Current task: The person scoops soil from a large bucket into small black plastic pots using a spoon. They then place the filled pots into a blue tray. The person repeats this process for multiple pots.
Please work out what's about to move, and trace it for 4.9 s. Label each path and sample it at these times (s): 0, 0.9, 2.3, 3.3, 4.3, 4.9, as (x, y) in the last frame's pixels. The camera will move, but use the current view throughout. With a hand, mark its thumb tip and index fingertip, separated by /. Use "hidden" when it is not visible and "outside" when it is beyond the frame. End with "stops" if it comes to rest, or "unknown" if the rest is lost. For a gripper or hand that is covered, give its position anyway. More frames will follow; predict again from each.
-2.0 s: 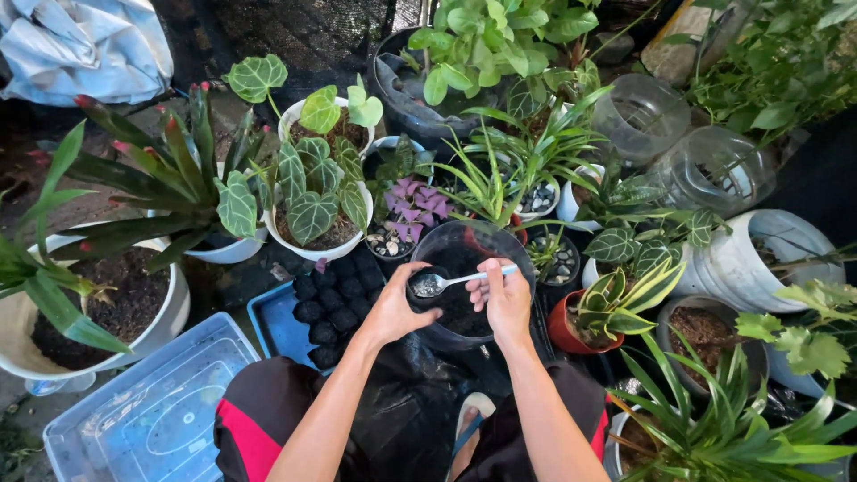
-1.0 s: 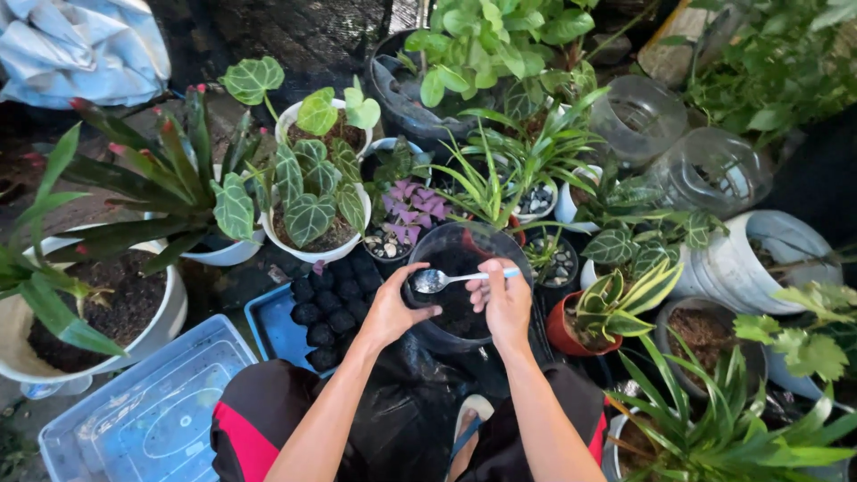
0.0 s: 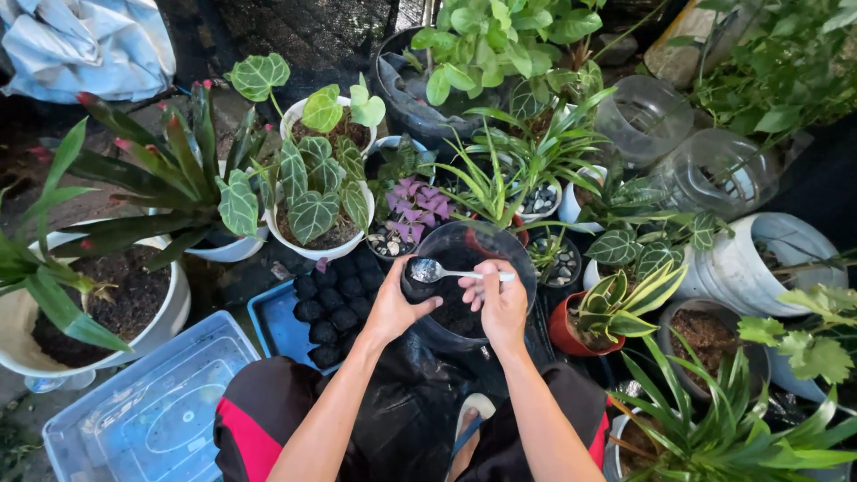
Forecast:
metal spoon: (459, 273) (464, 276) (480, 263) hidden hidden hidden
small black plastic pot: (420, 283) (424, 285) (305, 356) (300, 371) stops
left hand: (444, 304)/(422, 258) (438, 313)/(423, 263) (311, 375)/(297, 348) (297, 340)/(295, 329) (398, 217)/(453, 223) (376, 251)/(370, 266)
right hand: (492, 263)/(477, 268) (496, 262)/(482, 270) (522, 249)/(509, 255) (473, 283)/(472, 284) (402, 288)/(433, 233) (356, 396)/(357, 393)

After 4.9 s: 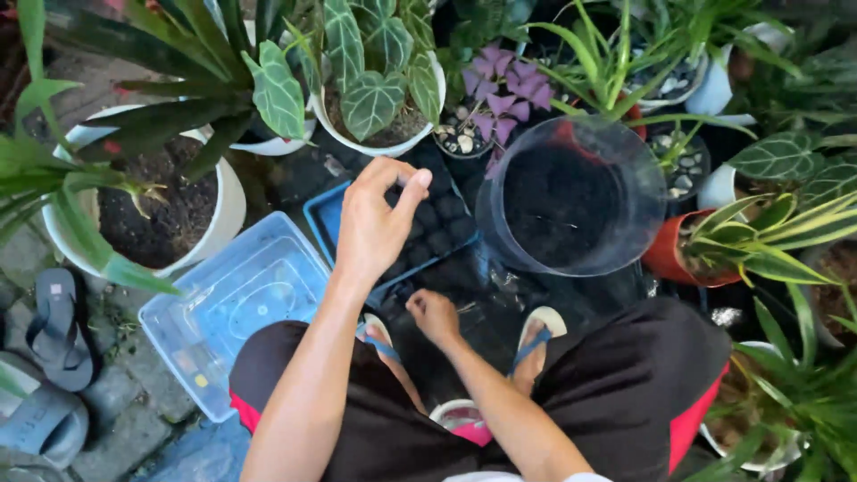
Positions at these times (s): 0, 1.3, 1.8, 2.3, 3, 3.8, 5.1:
small black plastic pot: hidden (493, 199) (486, 203) (480, 203) (495, 212) (502, 204) (507, 221)
left hand: (429, 177)/(421, 196) (457, 190)/(454, 161) (474, 208)/(472, 165) (468, 223)/(474, 179) (451, 209)/(487, 183) (441, 188)/(457, 177) (474, 218)/(480, 212)
right hand: (410, 308)/(411, 306) (503, 216)/(521, 212) (492, 233)/(506, 224) (521, 207)/(515, 208) (501, 217)/(496, 211) (495, 232)/(497, 209) (535, 202)/(520, 201)

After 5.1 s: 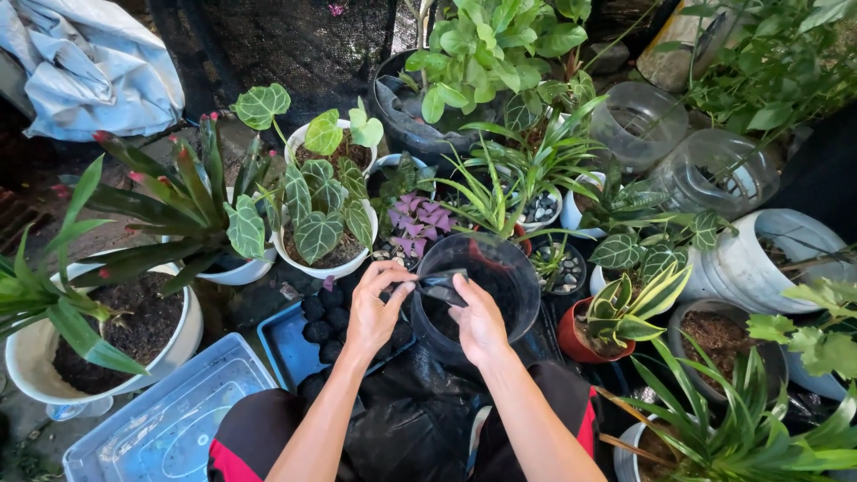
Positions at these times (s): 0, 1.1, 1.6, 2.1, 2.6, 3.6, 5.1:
metal spoon: hidden hidden hidden hidden hidden (453, 307) (486, 282)
small black plastic pot: (437, 285) (436, 287) (420, 295) (409, 300) (401, 293) (409, 301) (450, 294)
left hand: (413, 284)/(416, 279) (415, 288)/(418, 279) (398, 271)/(414, 277) (391, 270)/(414, 275) (367, 272)/(401, 275) (383, 275)/(415, 285) (417, 269)/(443, 272)
right hand: (453, 270)/(444, 273) (443, 272)/(445, 282) (402, 331)/(411, 300) (413, 320)/(420, 293) (471, 329)/(475, 303) (458, 291)/(453, 303) (515, 264)/(496, 275)

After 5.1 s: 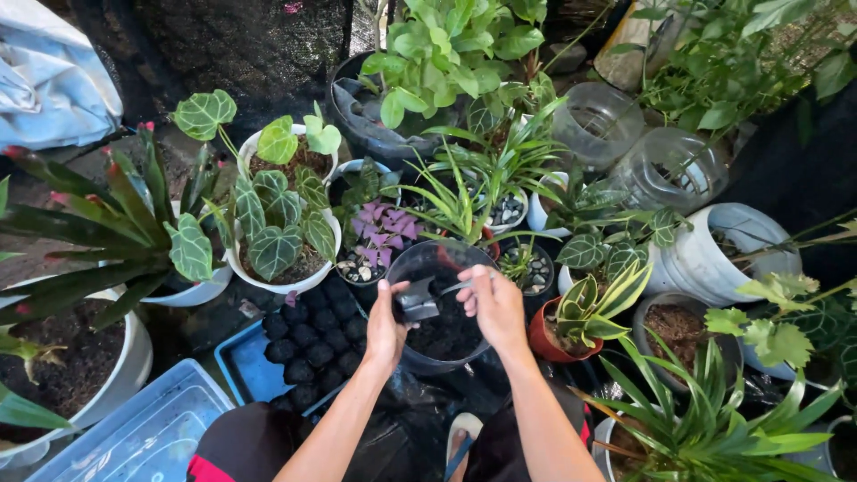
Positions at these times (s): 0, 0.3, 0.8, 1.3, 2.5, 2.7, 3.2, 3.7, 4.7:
metal spoon: (453, 288) (449, 279) (449, 277) (448, 276) (433, 316) (431, 320) (451, 299) (485, 265) (439, 276)
small black plastic pot: (416, 301) (420, 295) (424, 293) (424, 286) (393, 292) (392, 291) (396, 292) (412, 290) (413, 288)
right hand: (480, 269)/(463, 280) (463, 278)/(451, 275) (465, 281)/(452, 285) (474, 270)/(456, 274) (430, 304)/(428, 311) (432, 307)/(430, 315) (464, 276)/(456, 287) (528, 242)/(506, 253) (468, 276)/(451, 278)

